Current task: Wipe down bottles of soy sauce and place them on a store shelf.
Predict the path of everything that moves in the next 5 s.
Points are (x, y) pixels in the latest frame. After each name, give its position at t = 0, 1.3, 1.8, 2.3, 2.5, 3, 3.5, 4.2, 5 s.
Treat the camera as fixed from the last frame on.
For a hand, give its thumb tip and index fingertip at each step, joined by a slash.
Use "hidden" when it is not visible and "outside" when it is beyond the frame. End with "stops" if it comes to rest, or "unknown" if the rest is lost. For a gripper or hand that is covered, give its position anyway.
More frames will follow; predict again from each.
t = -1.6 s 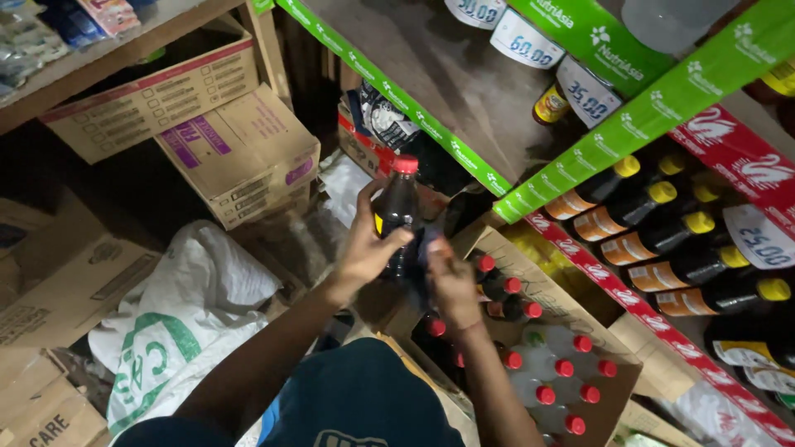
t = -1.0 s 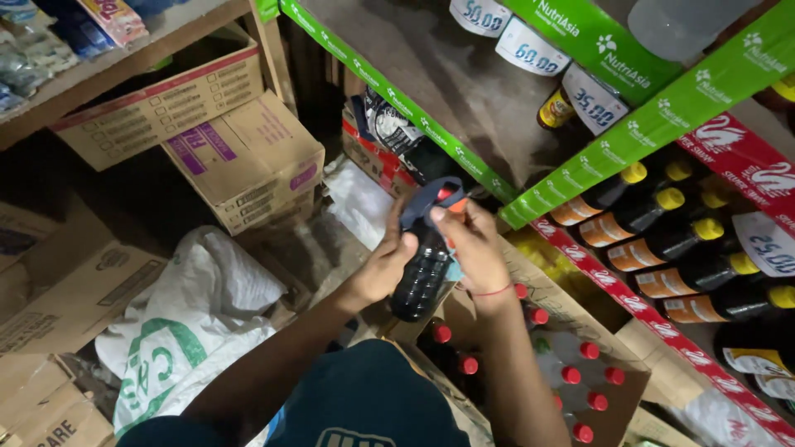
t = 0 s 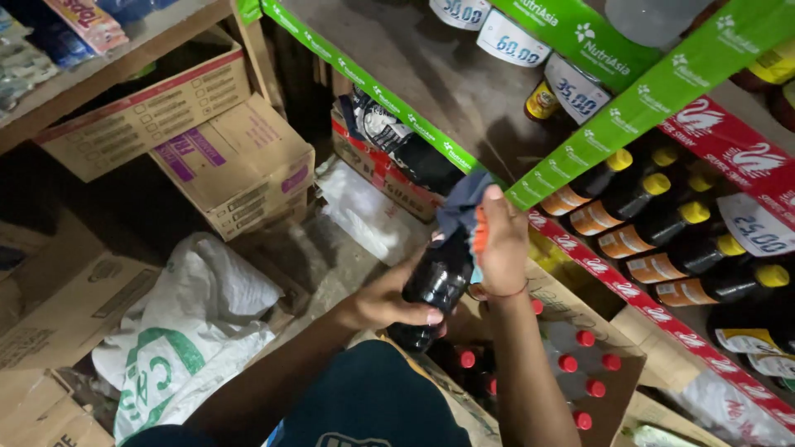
red-capped soy sauce bottle: (435, 286) (437, 235) (453, 239) (441, 202) (442, 196) (469, 292) (427, 225) (484, 253) (523, 254)
navy and orange wiping cloth: (465, 211) (456, 225) (472, 243) (495, 215) (460, 242) (456, 231) (472, 274) (490, 273) (532, 289)
left hand: (435, 318)/(455, 249) (426, 237)/(432, 207) (433, 239)/(452, 211) (419, 196)/(445, 192) (453, 219)/(438, 178) (472, 302)/(466, 255) (423, 256)/(428, 205) (447, 292)/(499, 241) (492, 281)/(510, 224)
right hand: (489, 191)/(473, 208) (453, 234)/(472, 211) (491, 248)/(516, 207) (506, 233)/(489, 243) (467, 236)/(463, 212) (481, 250)/(442, 234) (502, 251)/(478, 232) (497, 259)/(479, 236) (544, 285)/(521, 284)

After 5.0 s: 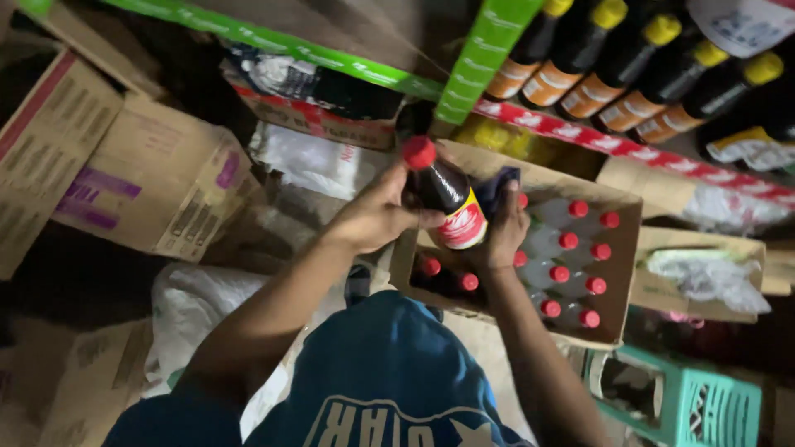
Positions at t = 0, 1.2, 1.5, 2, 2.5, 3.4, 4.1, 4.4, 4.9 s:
red-capped soy sauce bottle: (445, 199) (486, 262) (487, 265) (477, 270) (470, 271) stops
red-capped soy sauce bottle: (500, 216) (500, 216) (500, 216) (500, 216) (459, 225) (479, 202) (321, 199) (315, 198) (343, 207)
navy and orange wiping cloth: (499, 192) (512, 269) (514, 269) (520, 214) (482, 216) (554, 178) (302, 143) (317, 125) (363, 103)
left hand: (444, 218)/(439, 144) (474, 265)/(493, 258) (472, 271)/(484, 258) (472, 262)/(481, 236) (446, 251)/(443, 236) (487, 249)/(480, 215) (361, 227)/(336, 190) (347, 241)/(330, 199) (338, 221)/(357, 202)
right hand: (509, 185)/(488, 191) (506, 264)/(519, 264) (504, 264)/(520, 264) (515, 214)/(531, 208) (481, 209)/(498, 208) (582, 158)/(576, 171) (286, 175)/(273, 146) (303, 99)/(288, 108) (351, 84)/(384, 118)

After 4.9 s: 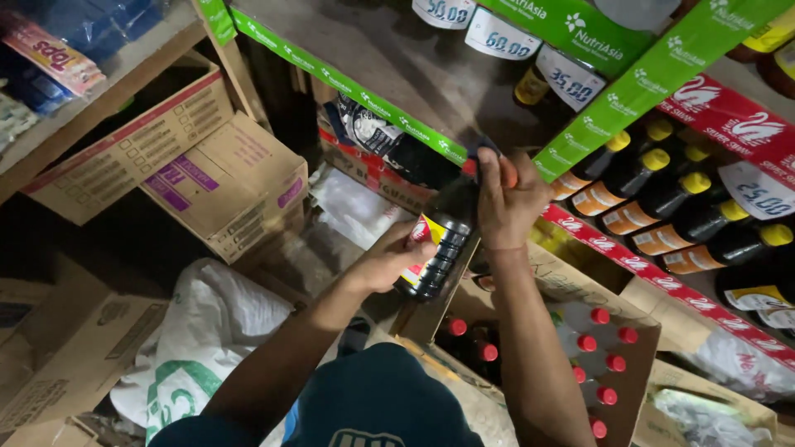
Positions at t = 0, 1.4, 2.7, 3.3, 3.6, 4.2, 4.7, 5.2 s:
red-capped soy sauce bottle: (441, 236) (419, 146) (425, 175) (418, 190) (444, 218) (445, 205) (438, 201) (450, 201)
navy and orange wiping cloth: (489, 164) (415, 226) (449, 178) (471, 228) (478, 240) (402, 189) (427, 179) (439, 211)
left hand: (430, 246)/(444, 238) (399, 140)/(411, 152) (401, 176)/(434, 179) (390, 168)/(429, 177) (426, 203)/(446, 212) (390, 212)/(400, 185) (443, 200)/(438, 154) (402, 178)/(429, 165)
right hand: (488, 149)/(500, 179) (422, 247)/(425, 210) (423, 199)/(451, 152) (505, 210)/(474, 217) (502, 199)/(491, 205) (426, 231)/(446, 208) (405, 236)/(451, 204) (417, 229)/(464, 201)

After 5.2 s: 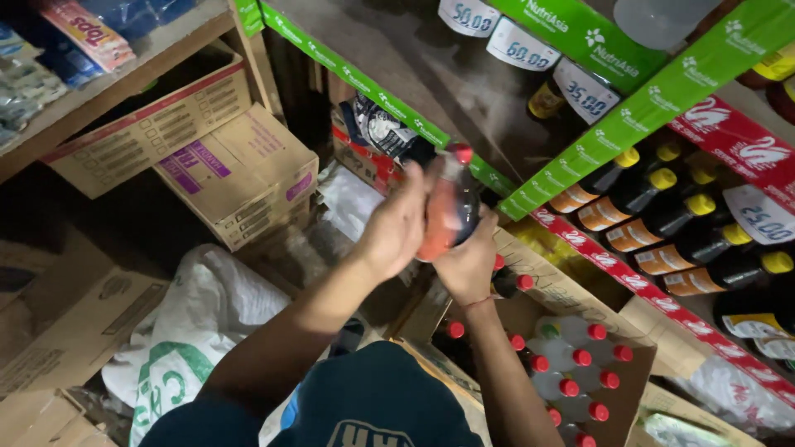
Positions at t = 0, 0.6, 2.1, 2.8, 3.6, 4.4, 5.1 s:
red-capped soy sauce bottle: (456, 205) (451, 232) (443, 262) (457, 232) (466, 226) (489, 219) (473, 226)
navy and orange wiping cloth: (445, 214) (453, 201) (429, 184) (427, 226) (412, 240) (419, 255) (430, 261)
left hand: (411, 178)/(438, 168) (468, 190)/(457, 166) (413, 154)/(445, 169) (447, 242)/(450, 226) (413, 211)/(444, 211) (401, 224)/(415, 248) (416, 231)/(437, 231)
right hand: (422, 230)/(469, 207) (418, 247)/(467, 220) (441, 290)/(437, 252) (473, 236)/(480, 206) (467, 229)/(461, 219) (487, 217)/(480, 209) (452, 233)/(508, 203)

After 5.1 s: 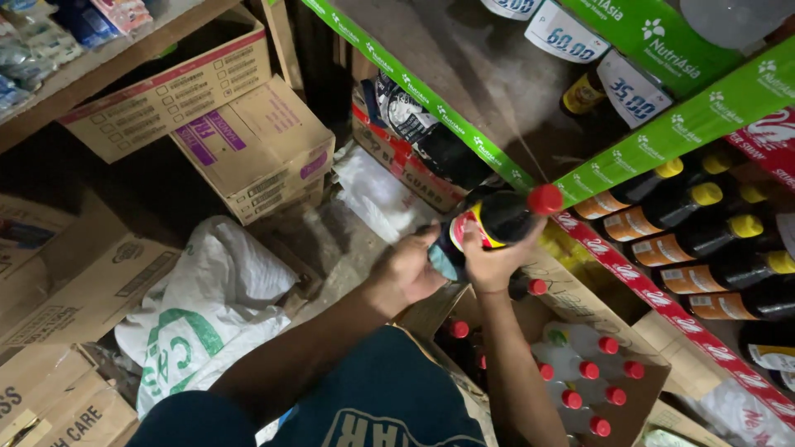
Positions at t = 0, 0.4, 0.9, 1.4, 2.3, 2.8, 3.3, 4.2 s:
red-capped soy sauce bottle: (497, 221) (512, 203) (511, 198) (476, 230) (483, 245) (470, 262) (496, 249) (545, 223)
navy and orange wiping cloth: (447, 252) (436, 249) (468, 197) (451, 275) (486, 195) (503, 211) (468, 199) (490, 269)
left hand: (436, 220)/(457, 222) (441, 237)/(432, 255) (488, 244)/(458, 184) (448, 196)/(473, 210) (448, 172)/(489, 195) (496, 192)/(499, 190) (461, 179)/(479, 183) (494, 221)/(517, 242)
right hand: (474, 226)/(537, 200) (494, 196)/(527, 175) (498, 209)/(513, 182) (461, 244)/(490, 198) (458, 253)/(487, 217) (450, 281)/(453, 263) (479, 272)/(465, 241) (567, 198)/(581, 173)

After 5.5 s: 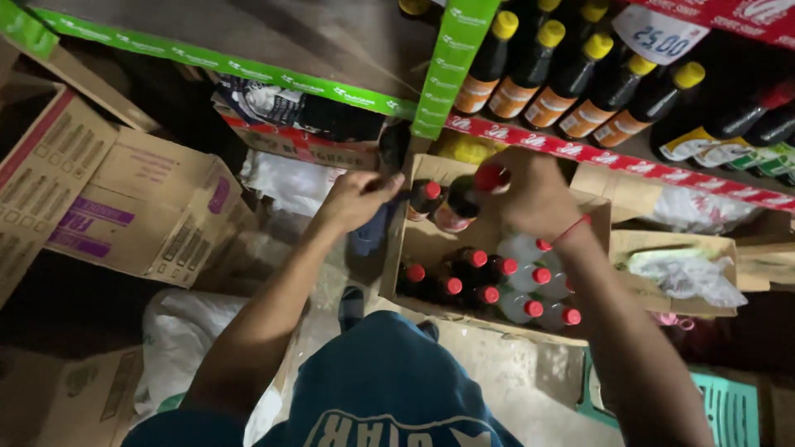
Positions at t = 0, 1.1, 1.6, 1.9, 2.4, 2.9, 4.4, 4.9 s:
red-capped soy sauce bottle: (466, 201) hidden (437, 258) stops
red-capped soy sauce bottle: (452, 209) (452, 209) (447, 200) (444, 198) (363, 132) (285, 187) (303, 193) (313, 198)
navy and orange wiping cloth: (370, 223) (433, 234) (510, 262) (549, 268) (504, 176) (300, 168) (389, 182) (312, 196)
left hand: (398, 179)/(393, 183) (441, 205)/(446, 205) (464, 211)/(468, 186) (456, 205)/(465, 183) (353, 92)/(351, 80) (271, 151)/(270, 129) (304, 202)/(290, 178) (301, 201)/(301, 169)
right hand: (473, 199)/(486, 173) (459, 247)/(447, 218) (524, 266)/(506, 243) (563, 269)/(549, 246) (493, 188)/(499, 171) (307, 168)/(296, 129) (413, 155)/(388, 146) (309, 182)/(315, 145)

